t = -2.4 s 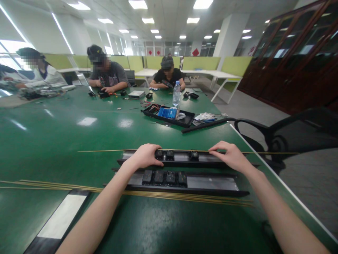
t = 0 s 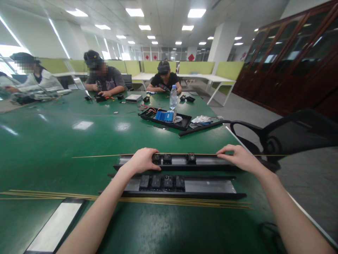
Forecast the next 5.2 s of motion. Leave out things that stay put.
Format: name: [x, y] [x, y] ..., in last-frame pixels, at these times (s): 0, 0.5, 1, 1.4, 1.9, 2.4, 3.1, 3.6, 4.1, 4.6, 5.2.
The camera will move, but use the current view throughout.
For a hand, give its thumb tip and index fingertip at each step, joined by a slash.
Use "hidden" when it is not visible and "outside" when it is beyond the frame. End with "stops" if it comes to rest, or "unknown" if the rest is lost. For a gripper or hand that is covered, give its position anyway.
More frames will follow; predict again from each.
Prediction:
right hand: [218, 155]/[218, 156] [222, 155]/[221, 156] [225, 155]/[224, 156] [227, 155]/[227, 155] [233, 155]/[232, 155] [241, 156]/[231, 154] [205, 154]/[201, 151] [199, 155]/[192, 156] stops

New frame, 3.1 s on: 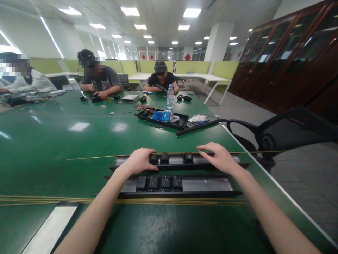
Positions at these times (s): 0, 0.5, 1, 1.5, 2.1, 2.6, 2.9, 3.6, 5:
right hand: [202, 152]/[198, 150] [196, 154]/[189, 155] [195, 155]/[188, 154] [195, 154]/[188, 154] [195, 154]/[189, 153] [198, 154]/[191, 154] [198, 154]/[191, 154] [199, 154]/[196, 154] [209, 153]/[208, 154]

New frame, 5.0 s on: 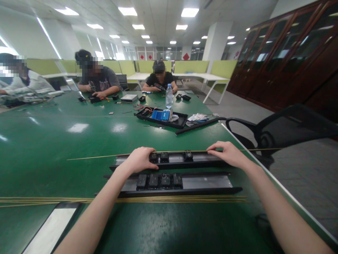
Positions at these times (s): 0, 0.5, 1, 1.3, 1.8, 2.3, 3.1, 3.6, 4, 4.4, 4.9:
right hand: [209, 151]/[208, 152] [214, 151]/[212, 153] [218, 151]/[216, 152] [220, 151]/[219, 152] [224, 151]/[222, 152] [215, 148]/[209, 142] [195, 152]/[188, 153] [196, 153]/[188, 152] [194, 152]/[190, 153] stops

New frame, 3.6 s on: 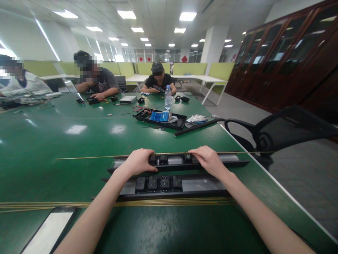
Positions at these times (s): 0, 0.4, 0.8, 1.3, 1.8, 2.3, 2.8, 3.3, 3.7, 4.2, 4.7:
right hand: [195, 154]/[188, 153] [194, 154]/[189, 154] [193, 154]/[190, 154] [194, 154]/[191, 155] [194, 154]/[193, 154] [197, 153]/[195, 154] [200, 153]/[197, 154] [203, 153]/[200, 154] [206, 153]/[203, 153] [210, 153]/[207, 154] [214, 153]/[212, 153]

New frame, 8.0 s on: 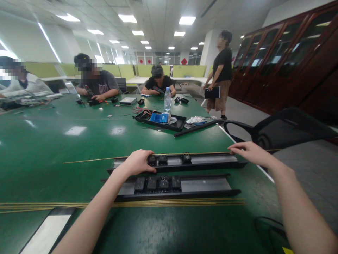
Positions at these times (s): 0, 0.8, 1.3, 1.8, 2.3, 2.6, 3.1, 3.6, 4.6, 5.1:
right hand: [230, 149]/[228, 151] [212, 148]/[206, 146] [192, 155]/[188, 156] [192, 155]/[188, 155] [192, 154]/[188, 155] [193, 154]/[189, 154] [194, 154]/[192, 154] [196, 154]/[194, 154] [202, 154]/[200, 154] [206, 153]/[205, 154]

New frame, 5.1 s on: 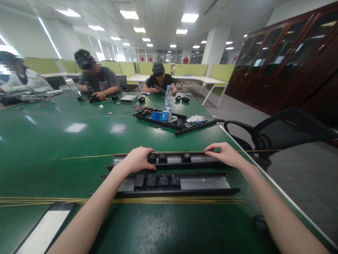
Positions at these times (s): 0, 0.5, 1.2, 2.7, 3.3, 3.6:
right hand: [206, 152]/[205, 153] [210, 152]/[209, 153] [218, 152]/[217, 153] [222, 149]/[220, 149] [194, 154]/[186, 153] [194, 154]/[185, 152]

